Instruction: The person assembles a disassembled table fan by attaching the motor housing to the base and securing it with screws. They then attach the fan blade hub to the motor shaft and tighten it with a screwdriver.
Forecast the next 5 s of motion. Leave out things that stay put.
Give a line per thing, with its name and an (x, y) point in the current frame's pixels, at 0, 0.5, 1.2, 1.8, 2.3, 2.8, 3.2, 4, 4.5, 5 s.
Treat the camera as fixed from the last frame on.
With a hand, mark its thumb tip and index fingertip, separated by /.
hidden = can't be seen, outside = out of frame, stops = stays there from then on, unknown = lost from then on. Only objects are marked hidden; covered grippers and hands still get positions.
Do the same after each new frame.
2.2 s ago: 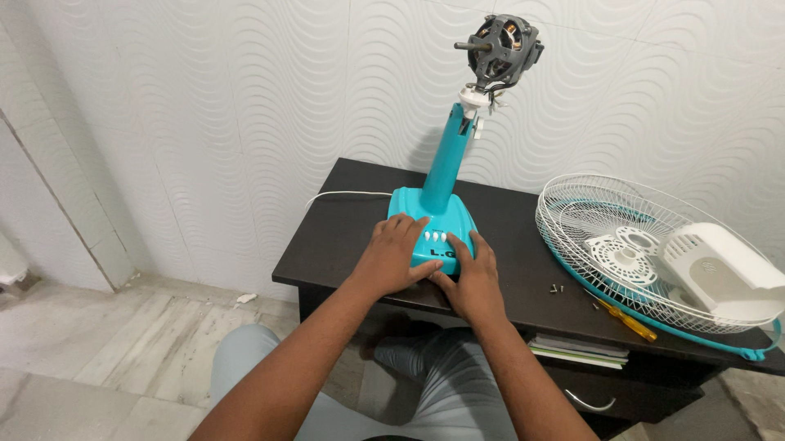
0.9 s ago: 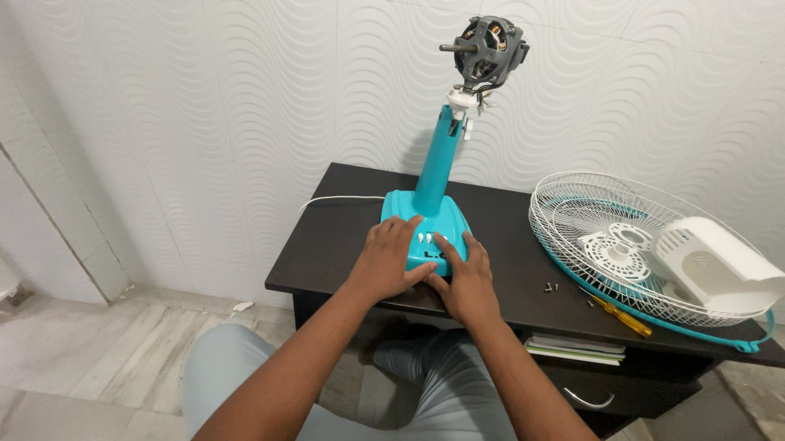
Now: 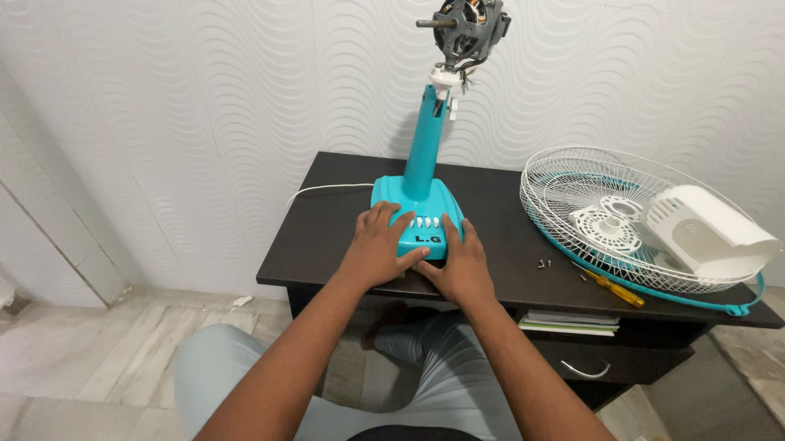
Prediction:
left hand: (426, 253)/(410, 213) (426, 257)/(405, 206) (426, 258)/(404, 204) (426, 259)/(404, 205) (426, 259)/(411, 229) (426, 257)/(396, 193) (426, 257)/(397, 194) (426, 260)/(404, 199) (424, 260)/(408, 211) (426, 259)/(418, 220)
right hand: (416, 265)/(448, 215) (414, 264)/(444, 214) (417, 266)/(435, 221) (417, 267)/(429, 224) (418, 268)/(442, 218) (415, 265)/(433, 217) (413, 267)/(435, 224) (414, 268)/(436, 223) (415, 268)/(428, 224) (421, 271)/(437, 222)

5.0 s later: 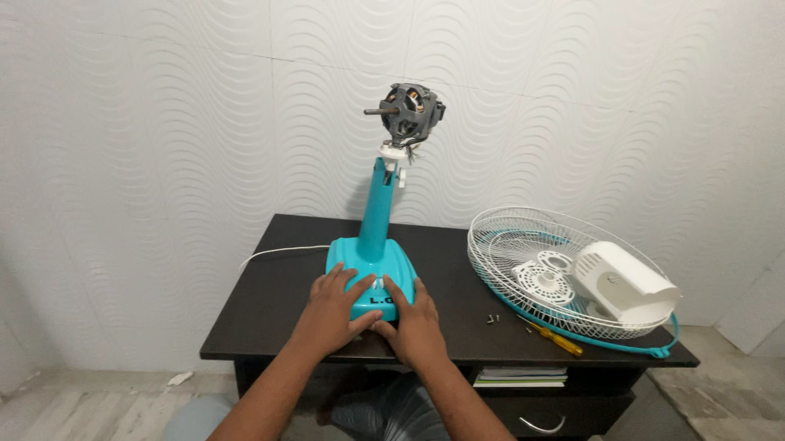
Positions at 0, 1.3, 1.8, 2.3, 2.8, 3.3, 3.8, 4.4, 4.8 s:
teal table fan body with motor: (374, 223) (374, 225) (358, 239) (331, 241) (276, 254) (284, 267) (297, 263) (312, 258) (309, 257)
left hand: (379, 315)/(370, 277) (396, 235)/(357, 195) (398, 192)/(368, 168) (401, 218)/(391, 190) (358, 266)/(368, 230) (355, 294)/(369, 266) (369, 304)/(382, 268) (374, 289)/(389, 264) (381, 301)/(388, 262)
right hand: (374, 328)/(389, 278) (370, 337)/(377, 298) (342, 357)/(348, 319) (349, 344)/(361, 312) (434, 296)/(493, 255) (408, 322)/(435, 268) (411, 316)/(445, 273) (448, 327)/(450, 284) (541, 277)/(563, 255)

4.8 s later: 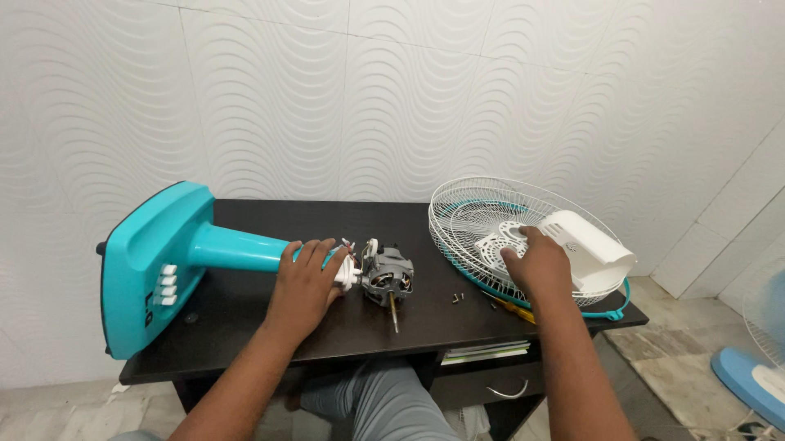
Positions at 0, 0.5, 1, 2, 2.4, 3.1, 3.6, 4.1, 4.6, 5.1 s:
teal table fan body with motor: (251, 251) (251, 251) (252, 252) (247, 252) (246, 251) (250, 254) (252, 261) (248, 258) (246, 261) (244, 267)
round white perforated motor cover: (500, 246) (497, 244) (492, 245) (488, 245) (489, 236) (428, 240) (390, 324) (397, 326) (407, 334) (404, 309)
left hand: (340, 292)/(344, 250) (343, 292)/(344, 252) (343, 289)/(341, 253) (342, 291)/(340, 260) (339, 286)/(341, 258) (352, 293)/(347, 258) (360, 303)/(354, 269) (355, 302)/(349, 261) (351, 296)/(367, 252) (349, 304)/(367, 261)
right hand: (504, 252)/(524, 228) (488, 263)/(515, 246) (495, 263)/(506, 250) (483, 259)/(501, 240) (481, 247)/(501, 242) (429, 259)/(467, 197) (400, 357)/(426, 261) (390, 353)/(423, 278) (389, 358)/(429, 297) (399, 342)/(429, 258)

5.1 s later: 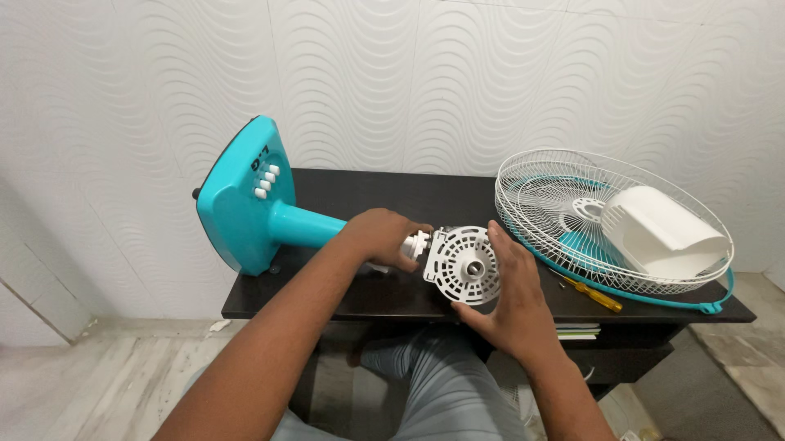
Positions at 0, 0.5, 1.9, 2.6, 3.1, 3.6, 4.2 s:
left hand: (412, 271)/(431, 231) (404, 284)/(430, 230) (408, 288)/(428, 230) (436, 267)/(426, 233) (433, 276)/(430, 228) (431, 279)/(431, 231) (433, 267)/(426, 233)
right hand: (459, 310)/(495, 228) (454, 305)/(475, 223) (442, 305)/(475, 237) (442, 306)/(502, 239) stops

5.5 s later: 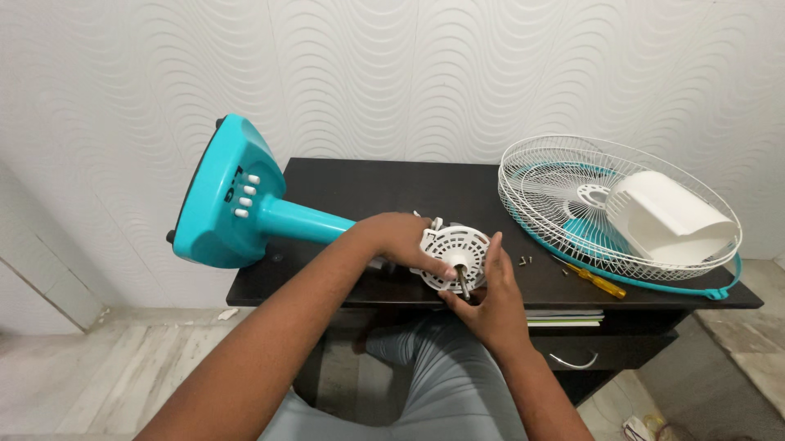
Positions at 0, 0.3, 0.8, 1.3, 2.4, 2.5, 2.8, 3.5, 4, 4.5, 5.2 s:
teal table fan body with motor: (310, 225) (301, 234) (298, 230) (297, 230) (305, 230) (304, 229) (301, 230) (296, 227) (340, 202) stops
round white perforated motor cover: (455, 258) (453, 257) (445, 259) (446, 261) (449, 255) (449, 255) (446, 252) (434, 249) (460, 246) stops
left hand: (445, 284)/(428, 239) (450, 268)/(418, 267) (446, 250)/(413, 266) (448, 248)/(409, 267) (451, 292)/(439, 263) (452, 290)/(439, 264) (452, 283)/(432, 263) (452, 270)/(427, 248) (479, 277)/(458, 254) (477, 286)/(455, 268) (476, 289)/(444, 250)
right hand: (443, 294)/(501, 230) (441, 299)/(504, 227) (433, 303)/(498, 228) (437, 282)/(461, 244) (442, 282)/(459, 245) (441, 282)/(459, 245) (434, 282)/(456, 249) (425, 277)/(452, 240) (454, 278)/(489, 246) (429, 291)/(500, 228) (436, 289)/(501, 221)

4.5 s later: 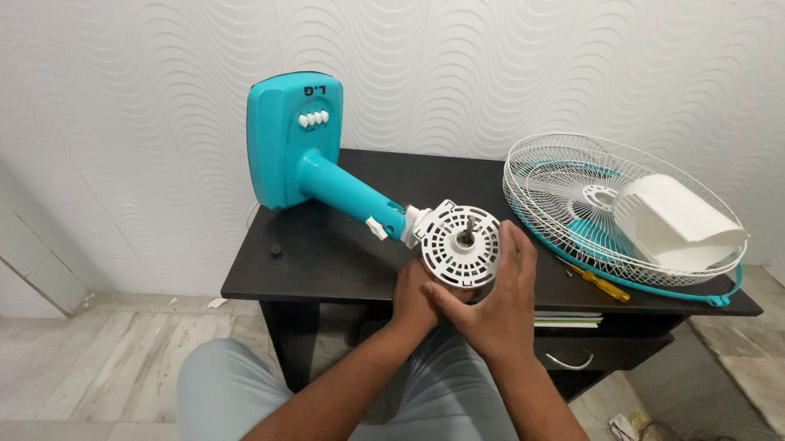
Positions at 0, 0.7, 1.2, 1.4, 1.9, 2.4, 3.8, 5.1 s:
left hand: (479, 283)/(457, 263) (478, 286)/(446, 244) (479, 284)/(444, 245) (480, 282)/(446, 243) (479, 282)/(448, 243) (480, 284)/(449, 248) (482, 282)/(453, 246) (480, 282)/(446, 241)
right hand: (432, 287)/(509, 224) (439, 285)/(510, 217) (441, 286)/(510, 217) (443, 285)/(509, 217) (443, 284)/(509, 218) (441, 291)/(516, 221) (530, 280)/(532, 276) (536, 260)/(544, 239)

